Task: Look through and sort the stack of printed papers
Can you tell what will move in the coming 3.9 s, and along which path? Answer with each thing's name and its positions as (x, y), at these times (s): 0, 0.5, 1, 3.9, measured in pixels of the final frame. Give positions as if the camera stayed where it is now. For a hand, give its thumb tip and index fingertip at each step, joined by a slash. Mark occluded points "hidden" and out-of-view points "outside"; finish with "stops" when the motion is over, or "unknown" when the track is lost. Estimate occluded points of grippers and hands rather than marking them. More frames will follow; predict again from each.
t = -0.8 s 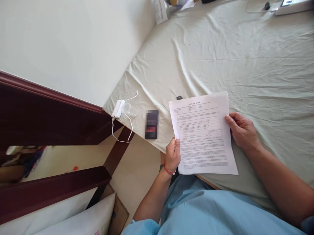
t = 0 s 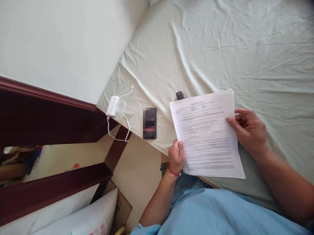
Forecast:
right hand: (227, 119)/(231, 115) (231, 117)/(233, 116) (227, 119)/(232, 122) (233, 122)/(232, 124)

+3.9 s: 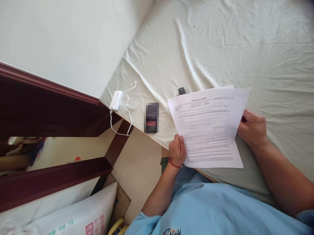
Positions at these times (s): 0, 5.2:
stack of printed papers: (207, 128) (205, 150)
right hand: (232, 118)/(231, 120) (248, 160)/(242, 161)

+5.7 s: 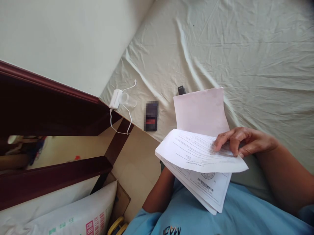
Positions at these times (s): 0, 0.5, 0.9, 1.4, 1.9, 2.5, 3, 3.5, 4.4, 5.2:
stack of printed papers: (201, 147) (200, 130) (200, 127) (201, 130) (205, 141) (207, 149) (206, 148) (208, 144) (209, 144) (216, 148)
right hand: (239, 157)/(237, 159) (244, 106)/(232, 104) (235, 108)/(232, 101) (230, 109)/(225, 103) (231, 108)/(225, 103) (219, 113)/(219, 120) (217, 111)/(218, 117) (214, 106)/(216, 111) unknown

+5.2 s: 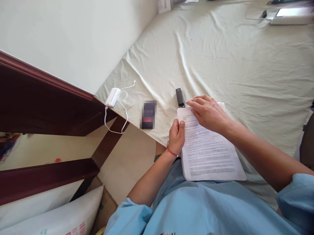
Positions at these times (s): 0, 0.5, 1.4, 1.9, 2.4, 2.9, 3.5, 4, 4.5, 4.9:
stack of printed papers: (208, 142) (210, 144) (209, 144) (210, 144) (207, 145) (206, 135) (206, 133) (205, 144) (195, 129) (198, 126)
left hand: (184, 120)/(183, 126) (187, 119)/(191, 123) (189, 121)/(189, 124) (185, 122)/(185, 131) (181, 119)/(186, 124) (183, 124)/(183, 127) (186, 122)/(185, 127) (183, 130)/(184, 137) (171, 126)/(175, 128) (176, 126)/(175, 133)
right hand: (192, 109)/(185, 107) (189, 110)/(186, 112) (180, 115)/(181, 114) (182, 113)/(179, 116) (190, 109)/(190, 113) (189, 103)/(189, 106) (189, 106)/(177, 106) (205, 103)/(200, 97) (209, 108)/(207, 115) (214, 107)/(214, 116)

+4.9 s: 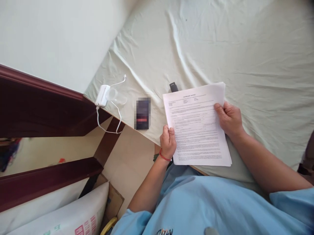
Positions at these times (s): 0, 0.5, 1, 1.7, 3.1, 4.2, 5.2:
right hand: (215, 103)/(215, 112) (215, 104)/(219, 113) (217, 104)/(219, 110) stops

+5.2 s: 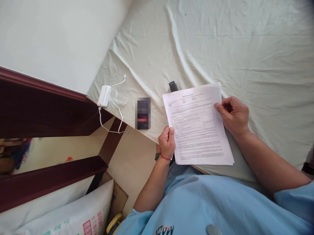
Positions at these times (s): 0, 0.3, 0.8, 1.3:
left hand: (172, 128)/(173, 137) (173, 126)/(175, 132) (172, 127)/(174, 131) (173, 127)/(174, 130)

